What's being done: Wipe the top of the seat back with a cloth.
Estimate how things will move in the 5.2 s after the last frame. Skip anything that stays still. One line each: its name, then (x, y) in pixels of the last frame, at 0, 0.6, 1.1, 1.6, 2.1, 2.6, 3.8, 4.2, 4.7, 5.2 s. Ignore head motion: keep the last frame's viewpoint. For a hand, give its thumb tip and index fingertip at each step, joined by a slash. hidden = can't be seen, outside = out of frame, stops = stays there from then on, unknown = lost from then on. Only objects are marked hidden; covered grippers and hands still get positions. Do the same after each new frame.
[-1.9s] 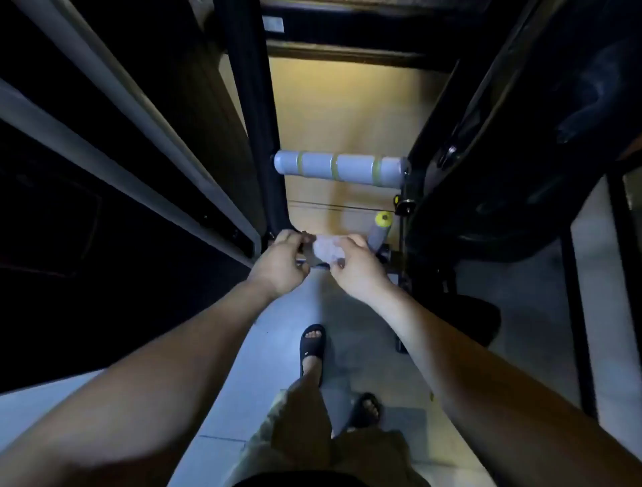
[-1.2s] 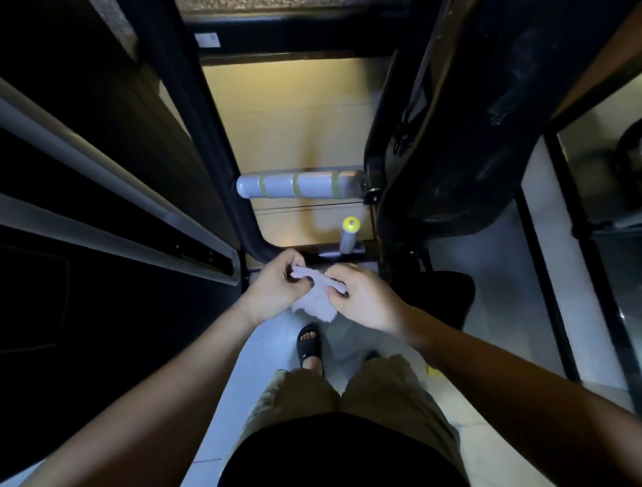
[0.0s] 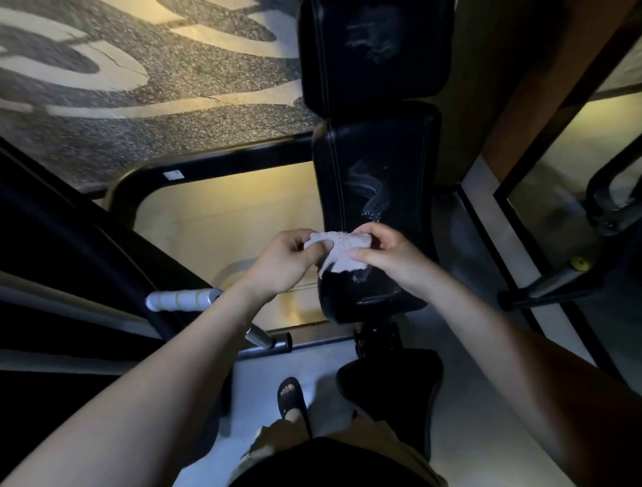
small pale cleaning cloth: (340, 250) (387, 112) (455, 50) (433, 47) (422, 76) (430, 19) outside outside outside outside
left hand: (327, 242)/(326, 259) (308, 80)/(302, 85) (332, 77)/(312, 47) (325, 81)/(306, 59) (328, 80)/(311, 55) (326, 81)/(297, 57) (327, 84)/(291, 37) (328, 82)/(293, 35) (325, 84)/(289, 36) (326, 81)/(296, 34)
right hand: (347, 253)/(348, 239) (393, 107)/(396, 97) (465, 65)/(465, 36) (441, 56)/(440, 50) (433, 82)/(425, 86) (447, 25)/(443, 24) outside outside outside (428, 4)/outside

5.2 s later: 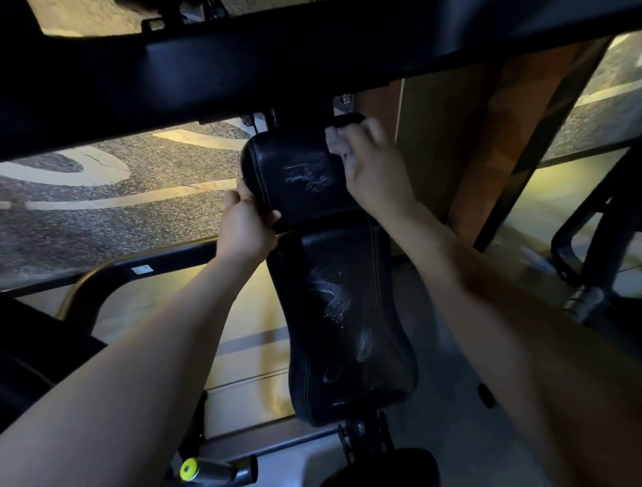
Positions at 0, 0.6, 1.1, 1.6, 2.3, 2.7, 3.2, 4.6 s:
small pale cleaning cloth: (339, 144) (345, 169) (361, 137) (357, 165) (336, 213) (327, 214) (324, 213) (332, 166)
right hand: (352, 155)/(345, 143) (359, 183)/(351, 168) (372, 149)/(372, 143) (373, 174)/(366, 168) (347, 222)/(343, 215) (338, 224)/(333, 214) (336, 221)/(331, 208) (338, 179)/(333, 169)

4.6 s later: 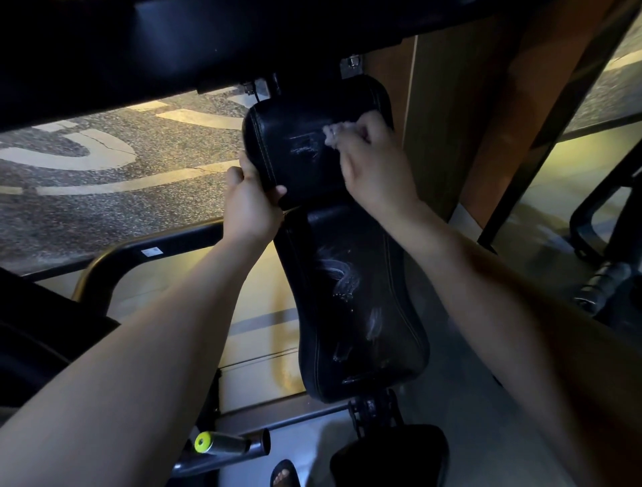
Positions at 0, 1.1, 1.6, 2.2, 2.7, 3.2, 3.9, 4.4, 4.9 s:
small pale cleaning cloth: (339, 134) (314, 178) (311, 165) (305, 118) (291, 113) (285, 117) (285, 193) (288, 201) (343, 186)
left hand: (275, 190)/(243, 150) (276, 191)/(241, 149) (276, 190)/(240, 150) (277, 193)/(241, 151) (277, 190)/(237, 150) (277, 192)/(236, 150) (251, 209)/(245, 151) (245, 220)/(258, 212) (260, 214)/(271, 213)
right hand: (346, 148)/(341, 137) (328, 190)/(319, 181) (327, 173)/(323, 163) (317, 122)/(322, 123) (306, 116)/(306, 112) (298, 124)/(298, 119) (302, 200)/(298, 193) (307, 208)/(302, 204) (360, 191)/(349, 193)

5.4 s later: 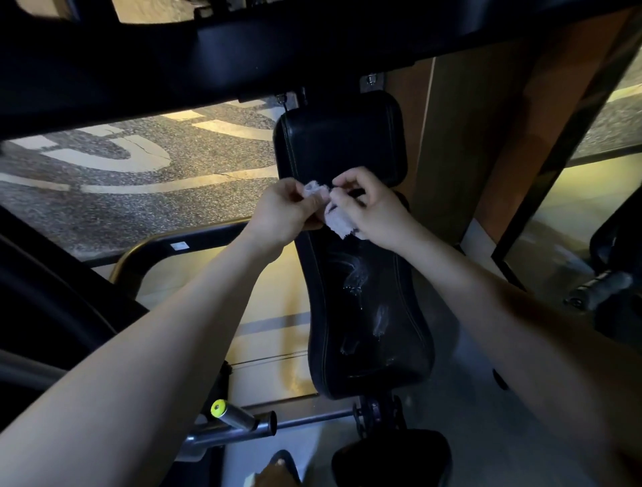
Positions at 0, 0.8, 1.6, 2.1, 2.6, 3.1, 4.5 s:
small pale cleaning cloth: (336, 213) (327, 116) (285, 115) (288, 109) (324, 90) (326, 91) (280, 127)
left hand: (325, 193)/(313, 201) (300, 168)/(284, 156) (294, 175)/(277, 171) (293, 173)/(278, 176) (293, 173)/(269, 172) (291, 171)/(269, 172) (292, 171)/(278, 176)
right hand: (334, 192)/(334, 183) (330, 128)/(335, 104) (293, 131)/(290, 119) (308, 112)/(286, 104) (333, 86)/(330, 90) (335, 91)/(328, 94) (289, 131)/(288, 115)

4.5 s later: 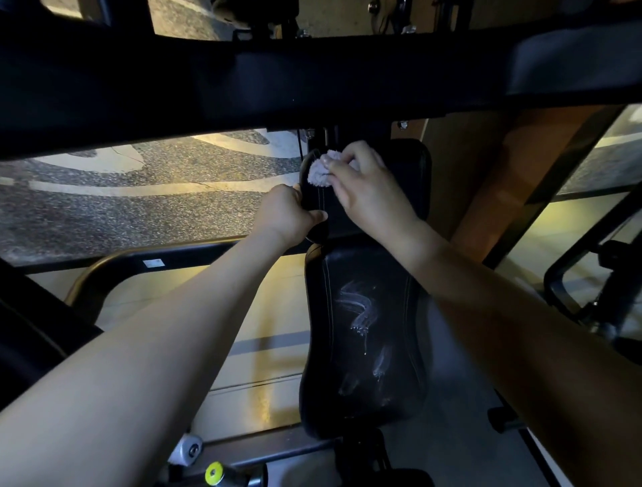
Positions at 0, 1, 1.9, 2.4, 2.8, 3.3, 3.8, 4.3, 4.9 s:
small pale cleaning cloth: (323, 169) (432, 181) (324, 181) (309, 168) (312, 173) (303, 219) (303, 205) (312, 174) (339, 167)
left hand: (325, 212)/(309, 216) (324, 213)/(312, 220) (307, 220)/(306, 203) (286, 180)/(289, 171) (302, 171)/(297, 172) (292, 221)/(291, 220) (293, 203)/(288, 204) (318, 188)/(302, 167) (329, 150)/(329, 138)
right hand: (333, 174)/(331, 157) (440, 173)/(428, 192) (328, 195)/(326, 183) (322, 183)/(314, 162) (324, 184)/(322, 173) (319, 226)/(314, 216) (322, 218)/(318, 207) (333, 191)/(327, 173) (351, 162)/(356, 159)

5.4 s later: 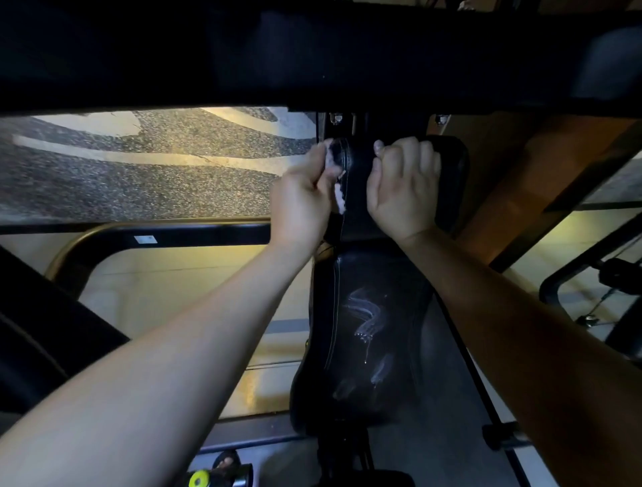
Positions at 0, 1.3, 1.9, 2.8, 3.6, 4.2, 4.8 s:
small pale cleaning cloth: (335, 181) (332, 221) (352, 166) (490, 198) (459, 168) (387, 136) (475, 149)
left hand: (333, 166)/(324, 141) (328, 239)/(316, 203) (341, 173)/(337, 142) (475, 200)/(496, 209) (376, 186)/(371, 130) (364, 187)/(363, 137) (362, 182)/(369, 126)
right hand: (382, 158)/(387, 156) (387, 154)/(391, 159) (385, 161)/(386, 161) (480, 196)/(478, 186) (474, 164)/(467, 175) (403, 144)/(394, 140) (485, 160)/(461, 165)

